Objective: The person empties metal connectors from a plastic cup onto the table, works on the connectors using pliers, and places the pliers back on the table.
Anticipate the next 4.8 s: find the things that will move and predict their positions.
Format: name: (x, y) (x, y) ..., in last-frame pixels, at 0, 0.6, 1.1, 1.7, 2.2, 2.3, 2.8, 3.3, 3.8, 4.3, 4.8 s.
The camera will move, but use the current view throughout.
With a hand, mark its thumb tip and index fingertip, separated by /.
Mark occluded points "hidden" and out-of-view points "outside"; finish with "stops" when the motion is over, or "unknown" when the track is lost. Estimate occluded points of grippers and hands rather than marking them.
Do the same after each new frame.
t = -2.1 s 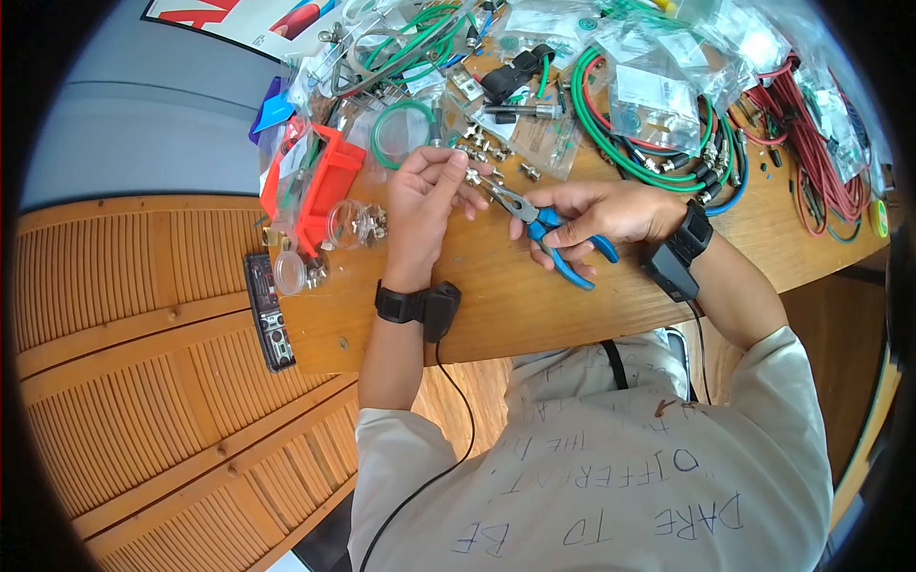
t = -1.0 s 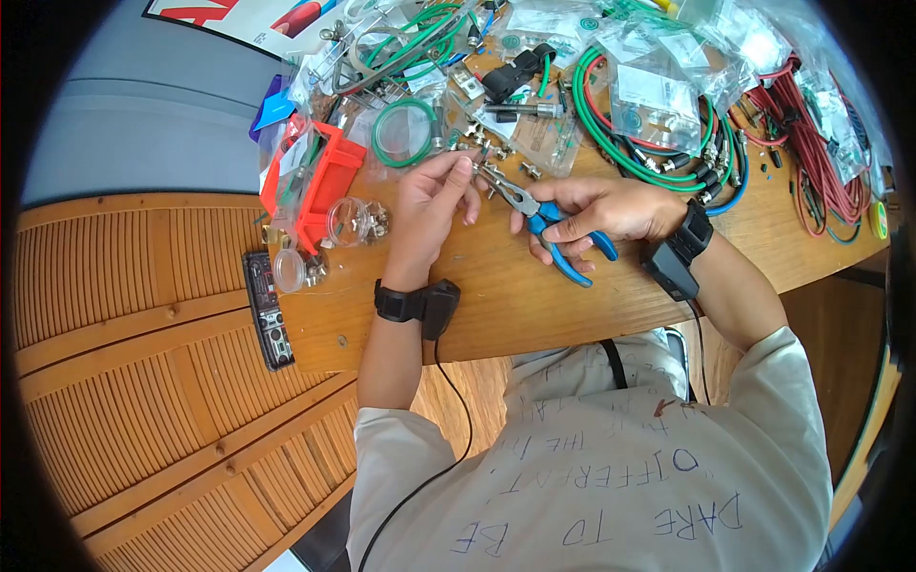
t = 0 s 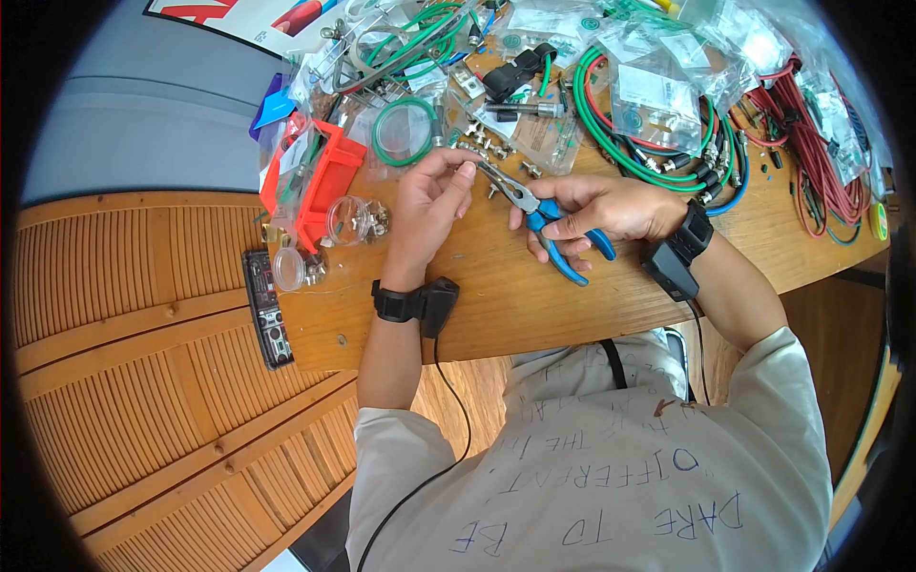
small metal connector: (478, 164) (478, 169) (478, 173) (475, 168) (472, 166) (463, 161) (330, 219) hidden hidden hidden hidden
small metal connector: (491, 190) (491, 190) (491, 190) (491, 190) (491, 190) (491, 190) (491, 190) (491, 190) (477, 173) (463, 156) (479, 166)
left hand: (471, 164)/(482, 162) (471, 167)/(481, 168) (471, 168)/(481, 170) (469, 167)/(483, 169) (468, 163)/(479, 166) (457, 161)/(468, 161) (340, 212)/(335, 208) (389, 204)/(375, 196) (491, 188)/(479, 180) (450, 152)/(464, 140) (468, 159)/(486, 154)

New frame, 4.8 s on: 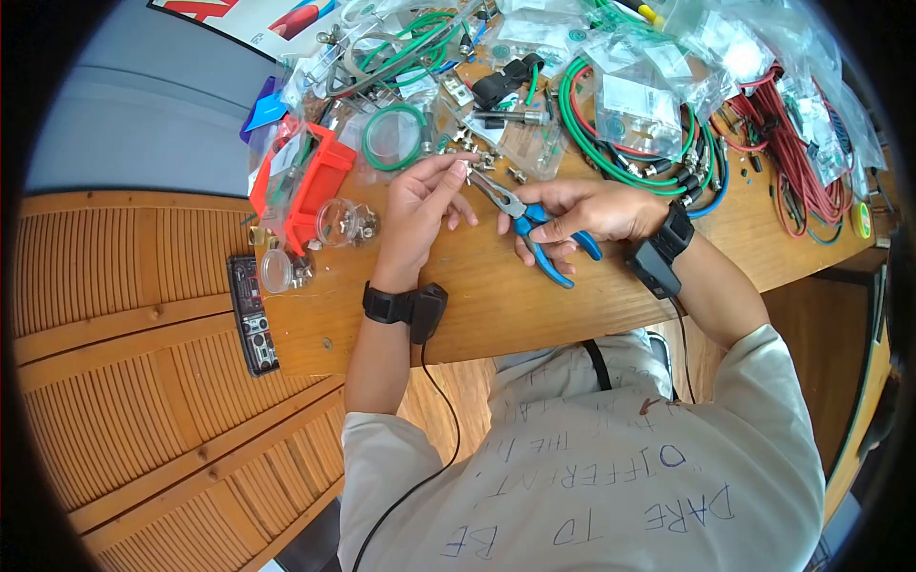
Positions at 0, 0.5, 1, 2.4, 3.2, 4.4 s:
small metal connector: (468, 169) (469, 172) (465, 164) (451, 164) (465, 175) (435, 160)
left hand: (458, 162)/(474, 158) (463, 168)/(482, 159) (457, 164)/(471, 155) (449, 167)/(456, 147) (470, 182)/(465, 165) (441, 172)/(438, 156)

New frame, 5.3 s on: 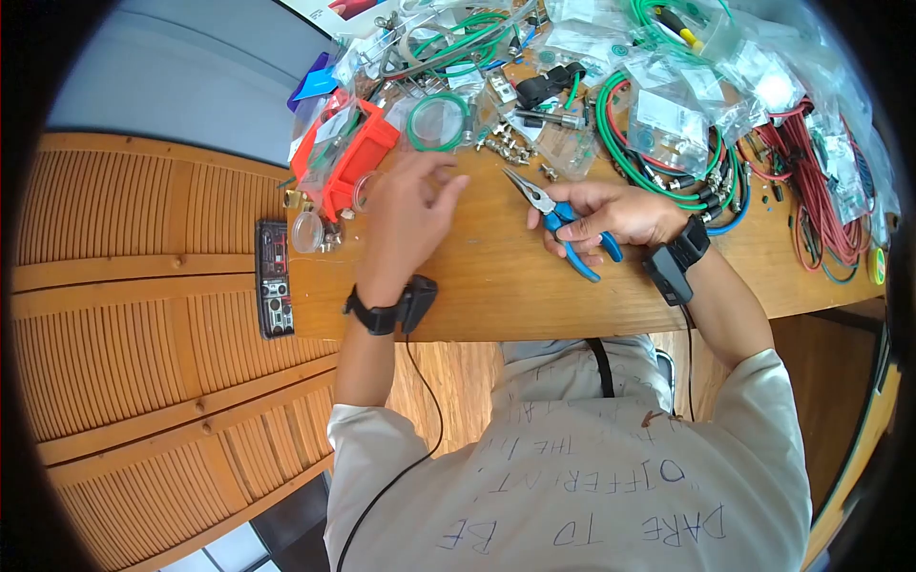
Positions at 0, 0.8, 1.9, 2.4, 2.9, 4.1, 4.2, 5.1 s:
blue-handled needle-nose pliers: (558, 216) (574, 217) (560, 217) (554, 220) (550, 221) (541, 223) stops
small metal connector: (550, 172) (551, 172) (510, 163) (508, 166) (499, 160) (501, 161) (503, 162) (491, 150)
left hand: (457, 178)/(447, 160) (543, 190)/(548, 167) (500, 168)/(507, 159) (504, 172)/(509, 163) (493, 166)/(504, 162) stops
right hand: (558, 238)/(533, 225) (582, 251)/(547, 233) (561, 239)/(532, 231) (553, 233)/(536, 234) (552, 231)/(531, 228) (542, 231)/(524, 230) stops

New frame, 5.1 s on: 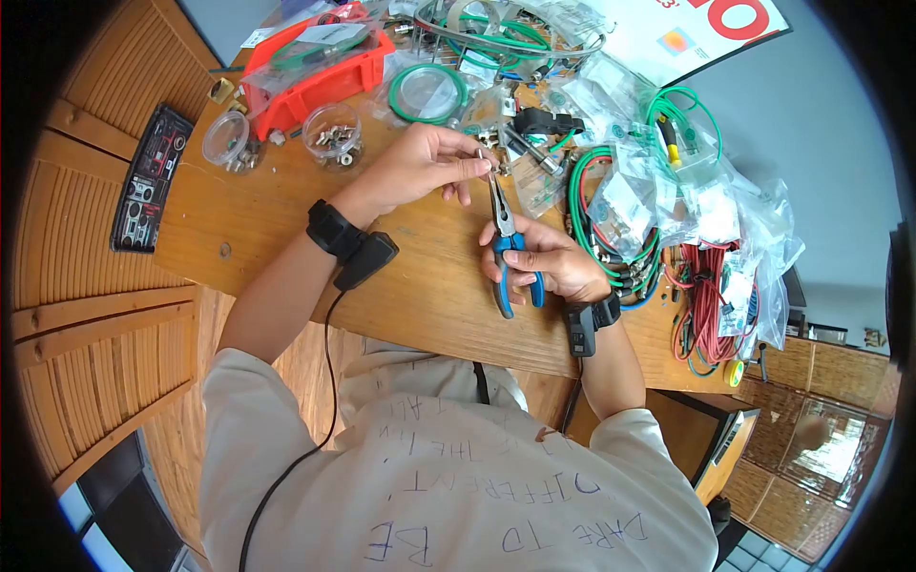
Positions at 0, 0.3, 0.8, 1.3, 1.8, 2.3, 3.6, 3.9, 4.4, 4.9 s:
left hand: (485, 165)/(492, 168) (489, 170)/(500, 172) (494, 175)/(506, 173) (491, 169)/(498, 166) (426, 125)/(418, 116) (382, 115)/(373, 108) (495, 163)/(498, 152) (485, 175)/(492, 161) (483, 172)/(489, 157) (488, 165)/(498, 159)

